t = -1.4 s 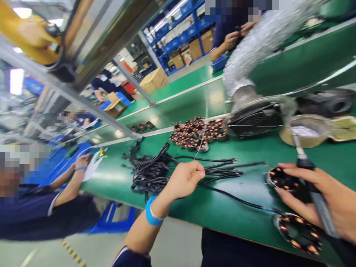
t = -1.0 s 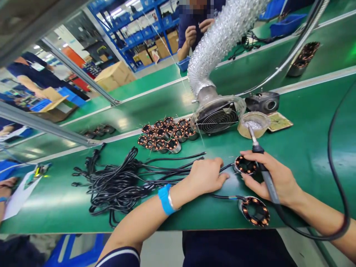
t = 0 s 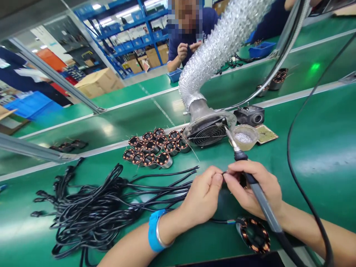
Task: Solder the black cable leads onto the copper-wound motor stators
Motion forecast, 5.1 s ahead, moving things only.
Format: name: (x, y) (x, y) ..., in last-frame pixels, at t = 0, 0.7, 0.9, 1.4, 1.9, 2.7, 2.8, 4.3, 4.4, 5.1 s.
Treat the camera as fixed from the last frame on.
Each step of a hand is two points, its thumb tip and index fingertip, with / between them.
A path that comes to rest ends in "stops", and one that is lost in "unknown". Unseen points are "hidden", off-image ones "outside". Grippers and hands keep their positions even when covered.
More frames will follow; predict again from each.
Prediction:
soldering iron: (257, 189) (249, 194) (258, 184) (255, 188) (254, 188) (286, 188) (285, 188) (259, 186) (255, 186) (254, 193)
left hand: (222, 172)/(222, 184) (223, 178)/(222, 185) (222, 178)/(219, 185) (226, 175)/(218, 184) (224, 176)/(219, 182) (221, 174)/(220, 180) (222, 173)/(220, 180) (227, 173)/(221, 183) (228, 175)/(221, 185) (225, 183)/(222, 188)
right hand: (227, 173)/(230, 168) (225, 176)/(217, 175) (231, 171)/(228, 171) (231, 175)/(221, 171) (232, 173)/(223, 170) (260, 182)/(254, 177) (259, 183)/(252, 177) (236, 173)/(228, 167) (230, 174)/(223, 171) (231, 176)/(223, 174)

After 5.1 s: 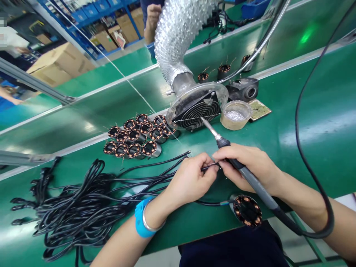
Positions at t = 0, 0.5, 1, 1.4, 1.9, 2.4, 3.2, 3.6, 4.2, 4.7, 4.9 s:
soldering iron: (248, 175) (250, 180) (252, 174) (259, 173) (303, 173) (299, 179) (303, 201) (309, 201) (255, 185) (252, 189) (257, 185)
right hand: (223, 160)/(213, 159) (227, 165)/(216, 161) (224, 162)/(219, 153) (229, 159)/(223, 150) (266, 169)/(260, 163) (262, 173)/(254, 169) (266, 189)/(253, 185) (267, 189)/(255, 181) (225, 165)/(218, 169) (224, 170)/(217, 171) (226, 169)/(221, 166)

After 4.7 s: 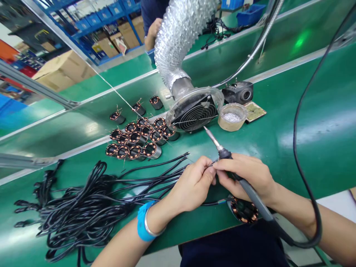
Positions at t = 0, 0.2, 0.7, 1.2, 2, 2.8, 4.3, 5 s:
soldering iron: (247, 186) (251, 182) (253, 177) (249, 184) (249, 173) (290, 177) (283, 154) (242, 168)
left hand: (214, 166)/(215, 177) (216, 167)/(216, 180) (212, 165)/(213, 172) (220, 163)/(214, 174) (211, 160)/(210, 170) (211, 162)/(210, 172) (212, 162)/(211, 174) (212, 163)/(213, 172)
right hand: (221, 169)/(214, 169) (222, 168)/(217, 165) (226, 164)/(222, 162) (221, 167)/(217, 167) (223, 162)/(220, 154) (257, 169)/(248, 164) (255, 142)/(252, 130) (221, 161)/(218, 161)

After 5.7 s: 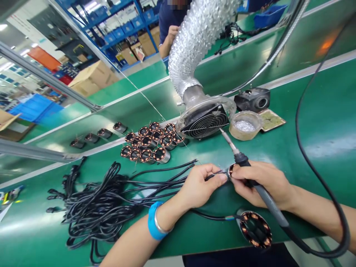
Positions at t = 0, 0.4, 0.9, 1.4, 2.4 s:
soldering iron: (259, 188) (259, 187) (259, 186) (253, 177) (257, 177)
left hand: (235, 175)/(223, 182) (223, 173)/(219, 177) (219, 169)/(218, 175) (223, 173)/(223, 178) (221, 169)/(218, 178)
right hand: (236, 176)/(233, 178) (234, 176)/(231, 175) (233, 176)/(230, 173) (231, 172)/(225, 164) (234, 170)/(229, 160)

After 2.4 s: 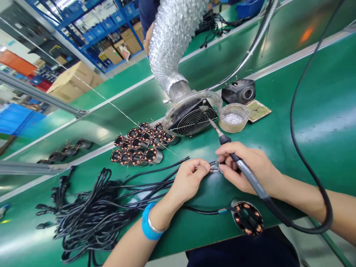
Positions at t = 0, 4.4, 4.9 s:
soldering iron: (245, 169) (123, 103) (137, 95)
copper-wound motor stator: (228, 164) (118, 117) (138, 104)
copper-wound motor stator: (247, 218) (112, 131) (133, 112)
black cable: (188, 176) (14, 122) (78, 129)
black cable: (199, 211) (20, 123) (79, 130)
left hand: (212, 165)/(210, 173) (11, 135)/outside (76, 129)/(72, 126)
right hand: (224, 164)/(217, 155) (110, 119)/(111, 113) (129, 97)/(131, 91)

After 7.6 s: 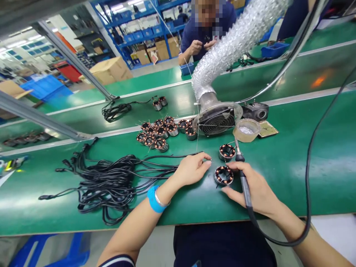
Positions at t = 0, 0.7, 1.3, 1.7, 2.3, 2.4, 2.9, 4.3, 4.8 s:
soldering iron: (244, 180) (255, 188) (253, 186) (251, 184) (255, 189) (251, 192) (272, 156) (257, 185) (256, 183)
copper-wound motor stator: (224, 176) (226, 181) (226, 182) (229, 180) (228, 174) (228, 174) (228, 173) (232, 176) (236, 175)
black cable: hidden hidden hidden hidden hidden hidden (171, 175) (176, 186) (193, 179)
left hand: (210, 162)/(211, 161) (214, 174)/(211, 179) (227, 178)/(218, 178) (216, 184)/(211, 186) (218, 182)/(210, 186) (223, 185)/(212, 189) (227, 184)/(214, 187) (182, 186)/(181, 187) (195, 179)/(195, 182)
right hand: (225, 184)/(228, 166) (235, 192)/(234, 173) unknown

